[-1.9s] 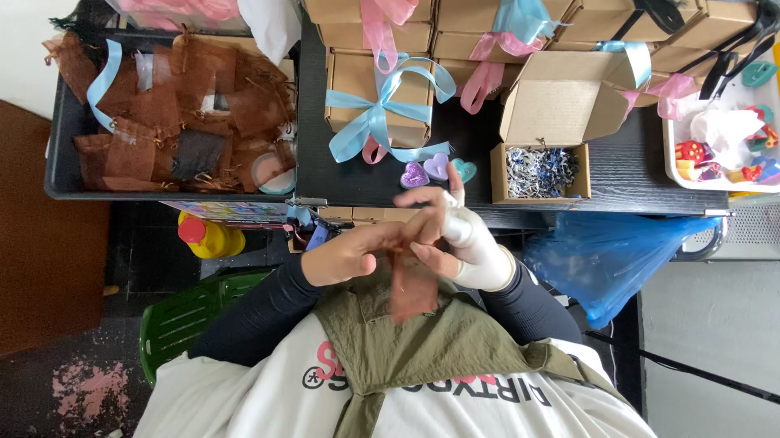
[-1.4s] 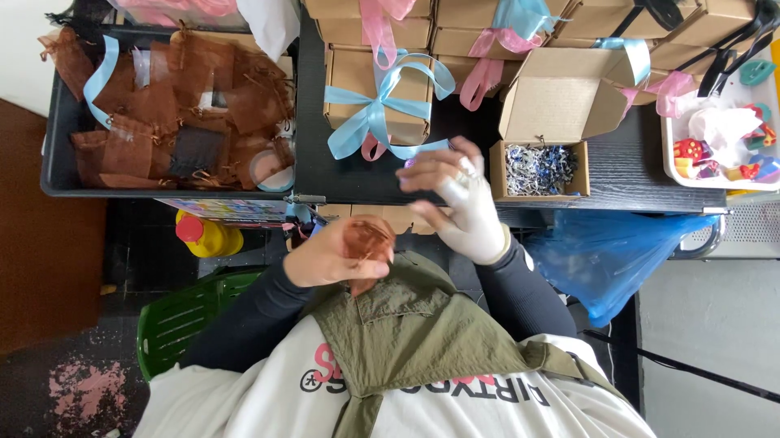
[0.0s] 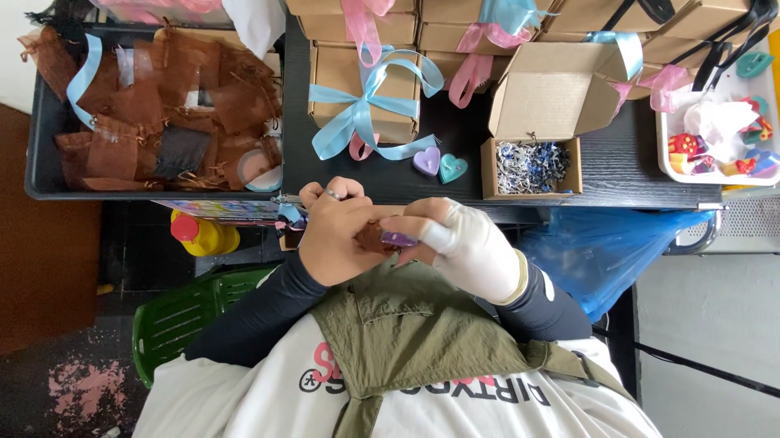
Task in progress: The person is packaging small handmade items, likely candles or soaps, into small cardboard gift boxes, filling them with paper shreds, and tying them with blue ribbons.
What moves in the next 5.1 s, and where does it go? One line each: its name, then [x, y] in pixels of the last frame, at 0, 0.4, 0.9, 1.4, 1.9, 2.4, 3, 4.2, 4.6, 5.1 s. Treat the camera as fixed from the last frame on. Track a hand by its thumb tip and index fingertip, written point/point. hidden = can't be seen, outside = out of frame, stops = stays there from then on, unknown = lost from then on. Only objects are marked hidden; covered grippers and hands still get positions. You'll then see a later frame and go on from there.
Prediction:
shiny purple heart candle: [397, 238] [376, 234] [392, 259] [373, 253] [425, 237] [437, 240] [485, 225] [513, 151] stops
lavender heart candle: [427, 161] [427, 161] [427, 161] [427, 161] [427, 161] [427, 161] [427, 161] [421, 158] [441, 142] [389, 250]
brown organza pouch: [373, 238] [370, 236] [400, 246] [379, 245] [425, 224] [436, 226] [492, 215] [520, 139] stops
brown organza pouch: hidden hidden hidden hidden [395, 260] [400, 268] [406, 269] [379, 248] [356, 229] [369, 233]
left hand: [383, 253]/[400, 216] [407, 259]/[405, 228] [398, 234]/[413, 227] [350, 188]/[369, 210] [382, 216]/[412, 217] [419, 243]/[432, 233] [432, 249]/[435, 219] [388, 215]/[401, 213] [307, 173]/[385, 183] [333, 188]/[399, 167]
right hand: [403, 259]/[389, 223] [391, 275]/[397, 234] [415, 257]/[435, 239] [426, 286]/[448, 276] [473, 228]/[493, 225] [497, 220]/[511, 218] [481, 223]/[486, 207] [419, 174]/[421, 138] [432, 158]/[441, 120] [382, 292]/[384, 229]

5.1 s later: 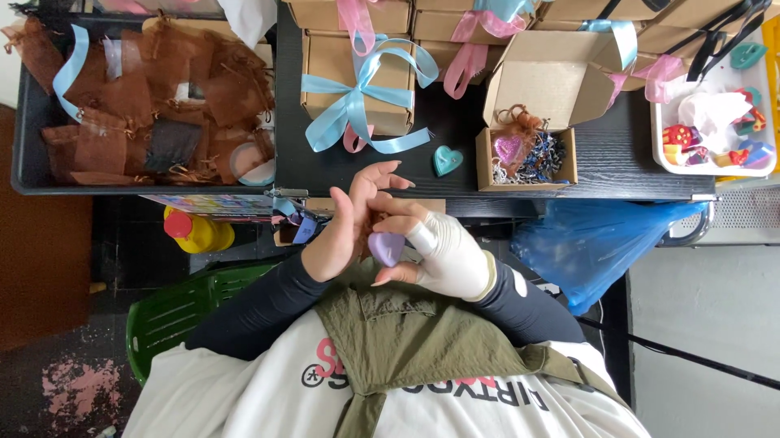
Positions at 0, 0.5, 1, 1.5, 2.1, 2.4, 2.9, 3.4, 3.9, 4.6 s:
lavender heart candle: [386, 248] [396, 232] [430, 223] [427, 228] [470, 243] [441, 261] [459, 228] [443, 229] [450, 222] [413, 231]
brown organza pouch: [366, 231] [371, 236] [383, 253] [378, 264] [393, 265] [400, 245] [395, 228] [394, 224] [390, 224] [395, 229]
left hand: [328, 187]/[395, 164] [330, 202]/[395, 169] [394, 232]/[390, 208] [393, 238]/[386, 228] [384, 234]/[381, 226] [410, 297]/[424, 199] [406, 250]/[405, 214] [400, 239]/[399, 206] [403, 243]/[395, 208] [412, 254]/[407, 217]
right hand: [380, 291]/[381, 227] [397, 270]/[389, 214] [454, 237]/[420, 206] [449, 246]/[410, 215] [509, 263]/[453, 225] [442, 313]/[431, 235] [442, 257]/[466, 208] [439, 256]/[442, 207] [430, 251]/[457, 198] [407, 266]/[403, 209]

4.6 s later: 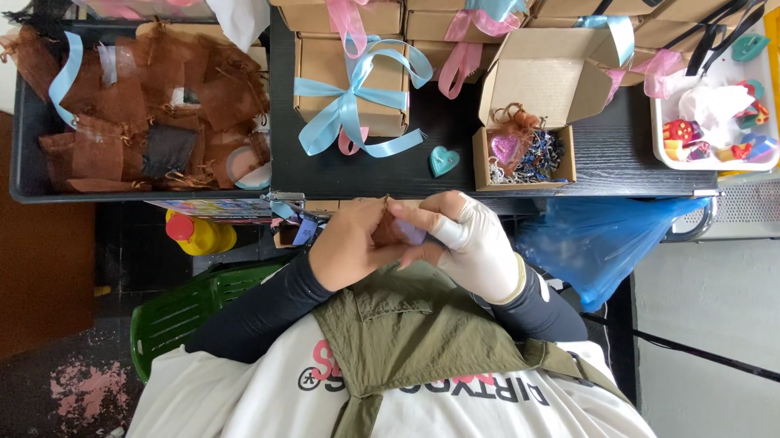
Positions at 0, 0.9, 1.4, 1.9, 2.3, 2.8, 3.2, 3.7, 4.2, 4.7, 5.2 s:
lavender heart candle: [408, 231] [390, 235] [381, 237] [380, 252] [376, 234] [400, 232] [532, 161] [524, 173] [525, 162] stops
teal heart candle: [444, 161] [444, 161] [444, 161] [444, 161] [444, 161] [444, 161] [444, 161] [444, 161] [444, 161] [425, 166] [422, 164]
brown organza pouch: [390, 229] [398, 231] [391, 219] [385, 233] [382, 230] [410, 223] [544, 155] [534, 165] [532, 150] stops
brown organza pouch: hidden hidden hidden hidden hidden hidden hidden hidden [244, 157] [244, 157] [222, 136]
left hand: [409, 254]/[403, 217] [390, 242]/[423, 228] [386, 200]/[397, 201] [367, 184]/[395, 181] [351, 173]/[383, 163] [383, 189]/[393, 158] [384, 195]/[387, 174] [388, 202]/[393, 187] [371, 196]/[377, 187] [249, 168]/[240, 155] [225, 136]/[222, 134]
right hand: [403, 266]/[397, 209] [409, 250]/[426, 234] [405, 236]/[420, 222] [411, 245]/[435, 233] [440, 252]/[464, 247] [413, 228]/[405, 211] [549, 158]/[546, 147] [553, 167]/[538, 149] [473, 187]/[468, 169] [418, 181]/[433, 146] [416, 178]/[430, 143]

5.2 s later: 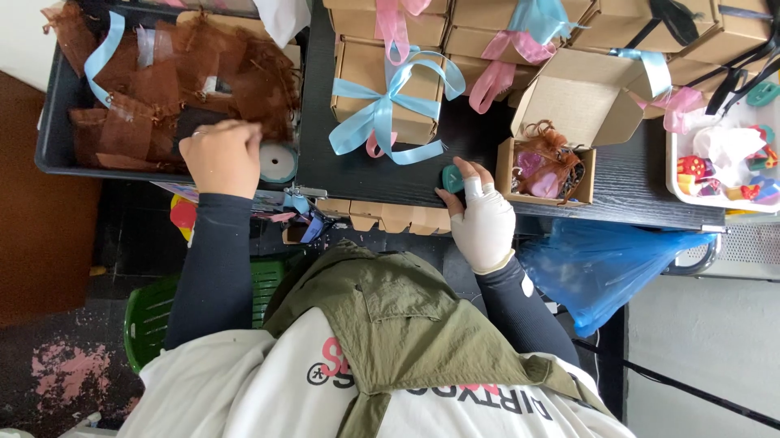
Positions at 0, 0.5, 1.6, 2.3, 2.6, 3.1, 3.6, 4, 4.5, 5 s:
teal heart candle: [452, 179] [452, 223] [524, 253] [580, 275] [571, 269] [543, 290] [518, 266] [522, 271] [527, 278] [543, 291]
brown organza pouch: [258, 131] [331, 171] [553, 251] [590, 297] [592, 291] [604, 284] [583, 267] [586, 268] [589, 278] [609, 292]
left hand: [256, 131]/[254, 129] [308, 180]/[330, 174] [487, 246]/[502, 243] [548, 295]/[546, 296] [553, 294]/[559, 290] [552, 274]/[566, 277] [535, 219]/[549, 212] [555, 233]/[557, 212] [547, 238]/[545, 228] [567, 254]/[583, 218]
right hand: [441, 192]/[459, 159] [440, 245]/[450, 202] [506, 283]/[525, 226] [593, 299]/[578, 257] [582, 296]/[590, 260] [578, 289]/[590, 276] [558, 274]/[568, 259] [545, 263]/[547, 262] [550, 268]/[553, 251] [552, 272]/[548, 248]

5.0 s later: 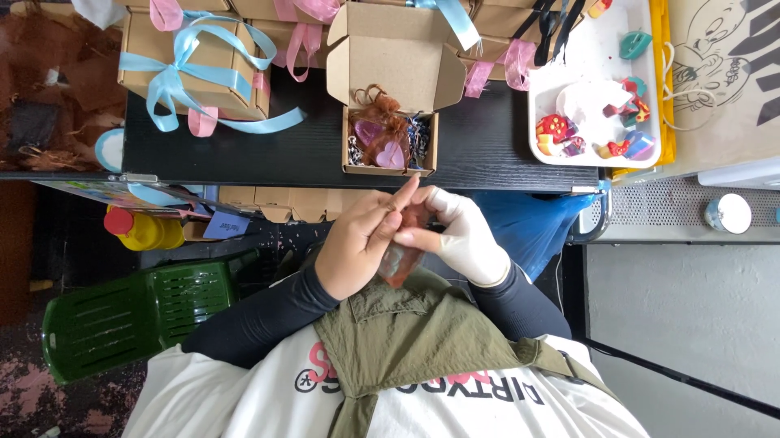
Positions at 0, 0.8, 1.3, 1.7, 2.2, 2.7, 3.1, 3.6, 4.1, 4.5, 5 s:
shiny purple heart candle: [367, 131] [367, 131] [367, 131] [367, 131] [367, 131] [367, 131] [367, 131] [367, 131] [367, 131] [400, 125] hidden
lavender heart candle: [390, 156] [390, 156] [390, 156] [390, 156] [390, 156] [390, 156] [390, 156] [390, 156] [390, 156] [418, 153] [422, 154]
teal heart candle: [392, 259] [406, 223] [455, 128] [441, 142] [429, 147] [430, 149] [430, 151] [431, 153] [430, 150] [438, 152] [444, 164]
brown organza pouch: [373, 119] [373, 119] [373, 119] [373, 119] [373, 119] [373, 119] [373, 119] [373, 119] [373, 119] [402, 123] [395, 146]
brown organza pouch: [391, 144] [391, 144] [391, 144] [391, 144] [391, 144] [391, 144] [391, 144] [391, 144] [391, 144] [425, 130] [430, 131]
brown organza pouch: [401, 249] [407, 217] [453, 120] [438, 134] [428, 140] [430, 144] [427, 142] [429, 142] [429, 140] [435, 141] [444, 162]
small cardboard box with paper shreds: [390, 137] [390, 137] [390, 137] [390, 137] [390, 137] [390, 137] [390, 137] [390, 137] [390, 137] [419, 140] [420, 159]
left hand: [400, 219]/[416, 180] [385, 195]/[399, 170] [434, 171]/[425, 157] [421, 176]/[420, 168] [416, 183]/[417, 174] [412, 183]/[418, 178] [412, 183]/[418, 178] [413, 182]/[419, 177] [402, 182]/[351, 116] [397, 189]/[347, 83] [394, 191]/[376, 115]
right hand: [399, 239]/[398, 216] [425, 199]/[427, 196] [457, 97]/[456, 91] [441, 125]/[427, 114] [432, 138]/[428, 117] [435, 154]/[436, 135] [438, 149]/[441, 127] [448, 137]/[442, 139] [426, 187]/[449, 139] [479, 141]/[486, 97] [463, 226]/[477, 125]

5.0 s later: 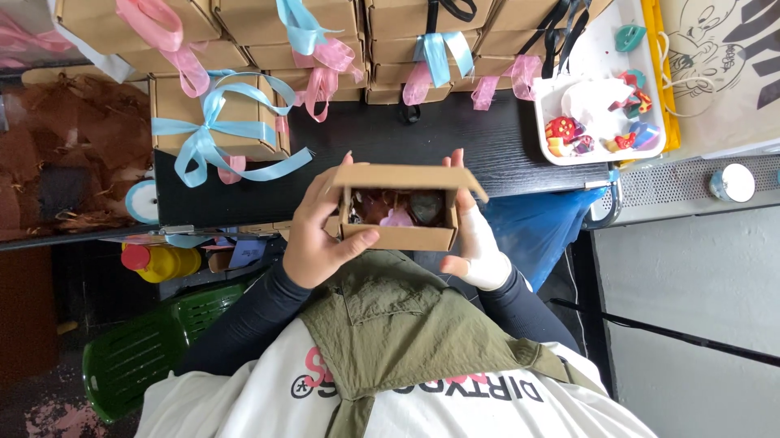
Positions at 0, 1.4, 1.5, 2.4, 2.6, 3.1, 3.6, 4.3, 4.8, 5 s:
small cardboard box with paper shreds: [400, 209] [390, 226] [390, 221] [409, 144] stops
length of light blue ribbon: hidden [183, 236] [183, 236] [183, 236] [183, 236] [180, 237] [156, 235] [252, 253] [379, 235] [385, 216]
left hand: [380, 235]/[355, 165] [371, 237]/[359, 202] [375, 242]/[359, 221] [276, 217]/[262, 202] [194, 232]/[158, 242] [177, 239]/[175, 245] [127, 226]/[125, 238] [366, 281]/[363, 274] [368, 274]/[369, 210] [328, 226]/[329, 203]
right hand: [448, 268]/[455, 163] [423, 250]/[439, 192] [423, 248]/[423, 220] [403, 180]/[413, 154] [405, 164]/[417, 153] [404, 163]/[412, 155] [402, 164]/[410, 157] [378, 278]/[347, 233] [437, 238]/[448, 243] [478, 220]/[499, 223]

